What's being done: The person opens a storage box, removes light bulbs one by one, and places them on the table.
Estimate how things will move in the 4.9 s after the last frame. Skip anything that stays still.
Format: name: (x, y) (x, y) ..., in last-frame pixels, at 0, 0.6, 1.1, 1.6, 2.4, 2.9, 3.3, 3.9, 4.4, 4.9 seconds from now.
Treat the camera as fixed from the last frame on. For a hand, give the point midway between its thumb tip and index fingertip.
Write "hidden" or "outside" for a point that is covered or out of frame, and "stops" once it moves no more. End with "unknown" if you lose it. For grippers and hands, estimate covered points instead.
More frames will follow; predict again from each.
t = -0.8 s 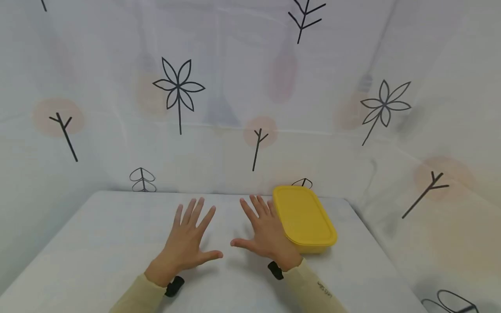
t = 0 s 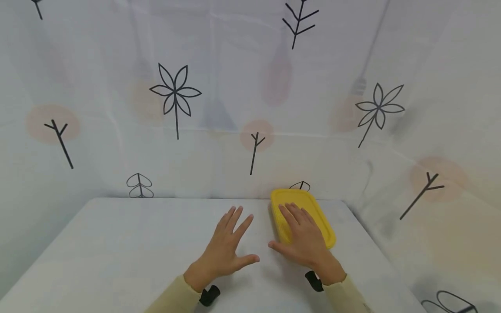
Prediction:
yellow storage box: (302, 227) (302, 227) (302, 227) (302, 227) (303, 227) (302, 228) (297, 227) (284, 227) (274, 228) (263, 227)
yellow box lid: (302, 218) (302, 218) (302, 218) (302, 218) (303, 219) (302, 219) (296, 218) (284, 219) (274, 219) (263, 218)
left hand: (262, 239) (286, 242) (302, 239) (305, 234) (296, 232) (296, 232) (289, 231) (275, 232) (263, 232) (252, 232)
right hand: (282, 226) (310, 226) (320, 226) (328, 226) (330, 230) (330, 231) (324, 231) (310, 232) (298, 232) (287, 231)

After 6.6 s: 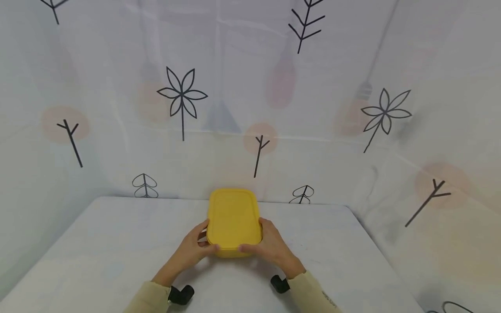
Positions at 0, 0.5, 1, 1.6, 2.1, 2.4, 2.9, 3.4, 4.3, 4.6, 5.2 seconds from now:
yellow box lid: (234, 218) (235, 218) (235, 217) (235, 215) (237, 212) (242, 211) (257, 209) (274, 209) (295, 212) (299, 212) (304, 215)
left hand: (220, 233) (222, 234) (222, 234) (221, 231) (223, 229) (228, 227) (245, 225) (262, 225) (289, 225) (294, 225) (301, 227)
right hand: (256, 232) (256, 232) (256, 231) (257, 229) (260, 226) (265, 226) (281, 225) (300, 226) (323, 228) (327, 229) (333, 230)

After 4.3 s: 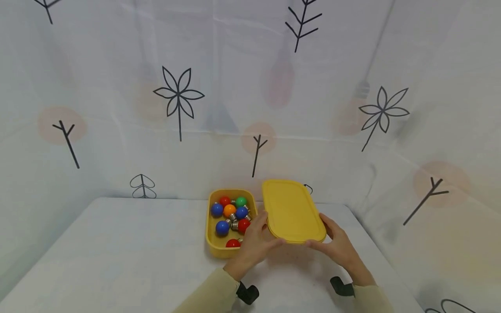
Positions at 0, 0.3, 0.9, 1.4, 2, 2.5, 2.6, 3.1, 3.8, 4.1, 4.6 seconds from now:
yellow box lid: (293, 211) (297, 211) (302, 214) (303, 219) (303, 223) (302, 226) (302, 226) (302, 228) (302, 230) stops
left hand: (287, 225) (293, 225) (299, 227) (300, 230) (298, 235) (297, 237) (297, 238) (296, 241) (296, 243) stops
right hand: (321, 228) (326, 228) (331, 229) (332, 232) (331, 234) (330, 236) (331, 237) (330, 241) (330, 244) (330, 244) (327, 237)

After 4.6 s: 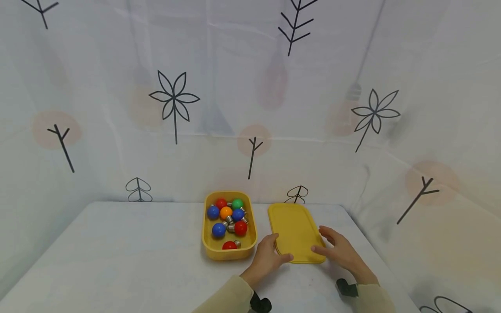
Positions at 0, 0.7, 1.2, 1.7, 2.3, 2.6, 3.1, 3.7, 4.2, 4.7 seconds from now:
left hand: (293, 246) (288, 252) (283, 250) (264, 244) (248, 233) (246, 233) (245, 239) stops
right hand: (323, 237) (314, 235) (302, 237) (288, 239) (267, 238) (260, 238) (257, 237) stops

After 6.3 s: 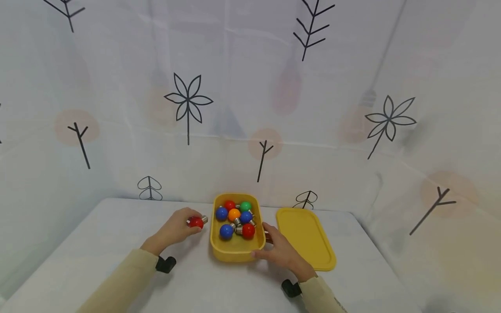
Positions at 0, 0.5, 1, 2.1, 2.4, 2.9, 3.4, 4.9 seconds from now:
left hand: (208, 225) (207, 224) (207, 225) (215, 225) (230, 228) (241, 232) (242, 237) (241, 231)

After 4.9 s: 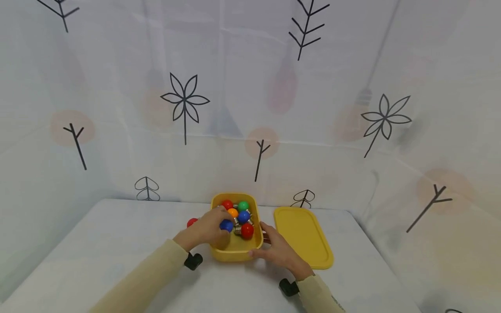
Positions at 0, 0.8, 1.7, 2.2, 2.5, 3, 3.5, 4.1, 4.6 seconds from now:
blue light bulb: (226, 226) (196, 216) (179, 220) (179, 224) (179, 224) (184, 224) stops
left hand: (238, 230) (208, 218) (190, 221) (189, 225) (190, 225) (190, 221) (211, 219) (235, 223) (251, 230)

